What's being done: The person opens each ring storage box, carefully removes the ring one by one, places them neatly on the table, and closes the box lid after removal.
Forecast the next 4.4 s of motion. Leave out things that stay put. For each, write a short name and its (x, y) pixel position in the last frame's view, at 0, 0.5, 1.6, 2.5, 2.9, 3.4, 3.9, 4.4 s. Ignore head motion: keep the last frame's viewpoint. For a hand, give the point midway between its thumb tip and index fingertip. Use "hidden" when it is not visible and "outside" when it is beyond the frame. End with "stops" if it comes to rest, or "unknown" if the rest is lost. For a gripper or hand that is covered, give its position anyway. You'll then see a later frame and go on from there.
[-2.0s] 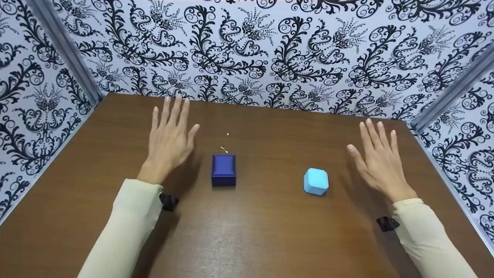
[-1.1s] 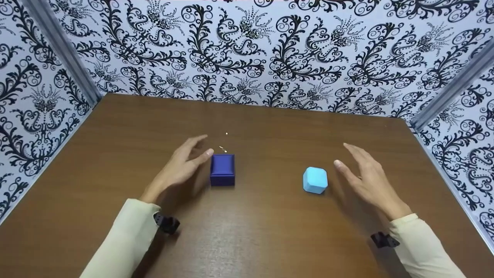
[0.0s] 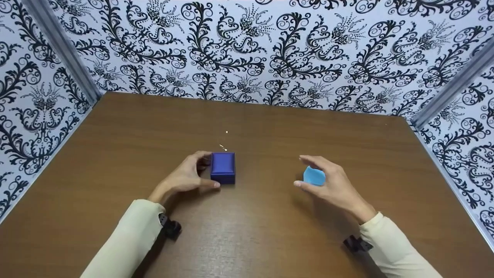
right hand: (299, 173) (277, 177) (242, 169) (232, 168) (232, 168) (231, 166) (230, 162) (233, 155)

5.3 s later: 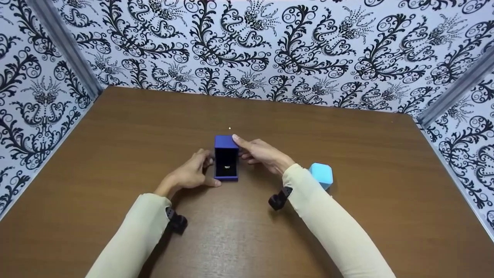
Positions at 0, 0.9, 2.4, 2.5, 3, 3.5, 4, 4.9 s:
gold ring: (227, 168) (227, 168) (227, 169) (227, 169) (228, 169) (230, 181) (231, 197) (230, 198)
right hand: (235, 148) (241, 163) (230, 173) (230, 173) (230, 174) (233, 185) (234, 202) (234, 203)

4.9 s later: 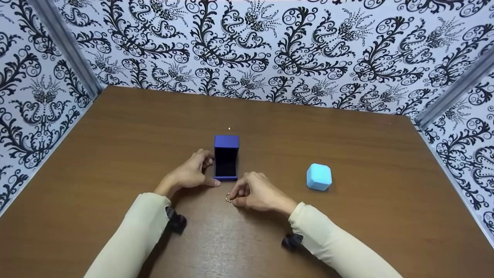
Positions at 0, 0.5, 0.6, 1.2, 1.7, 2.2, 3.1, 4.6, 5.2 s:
right hand: (234, 203) (241, 183) (242, 178) (240, 152) (236, 148) (234, 150) (236, 153) (236, 166) (246, 165)

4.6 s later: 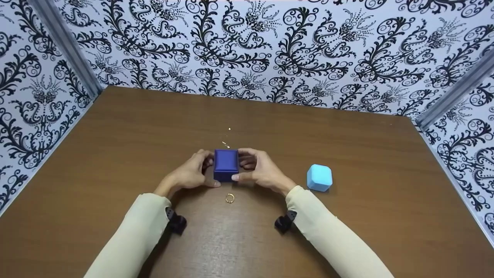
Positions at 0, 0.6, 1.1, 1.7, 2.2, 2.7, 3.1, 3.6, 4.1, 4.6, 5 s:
left hand: (219, 175) (219, 174) (220, 174) (223, 159) (263, 159) (300, 172) (313, 173) (318, 177) (321, 180) (321, 177) (321, 175)
right hand: (236, 167) (246, 165) (281, 166) (329, 169) (327, 183) (324, 185) stops

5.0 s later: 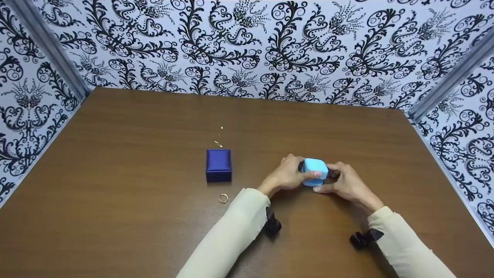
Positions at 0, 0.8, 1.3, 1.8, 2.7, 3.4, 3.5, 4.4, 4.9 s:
silver ring: hidden (313, 178) (313, 178) (313, 178) hidden hidden hidden (311, 207) (311, 206)
left hand: (315, 171) (316, 165) (313, 162) (307, 172) (316, 182) (317, 180) (317, 179) (312, 206) (313, 204)

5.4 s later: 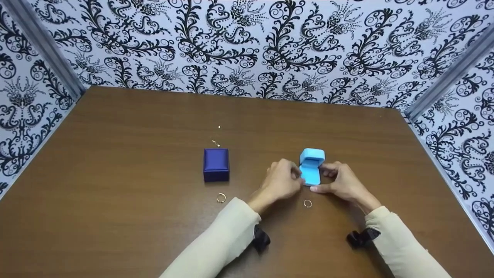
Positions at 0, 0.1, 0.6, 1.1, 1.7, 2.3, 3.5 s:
left hand: (304, 180) (303, 174) (301, 156) (307, 157) (312, 162) (310, 165) (309, 175)

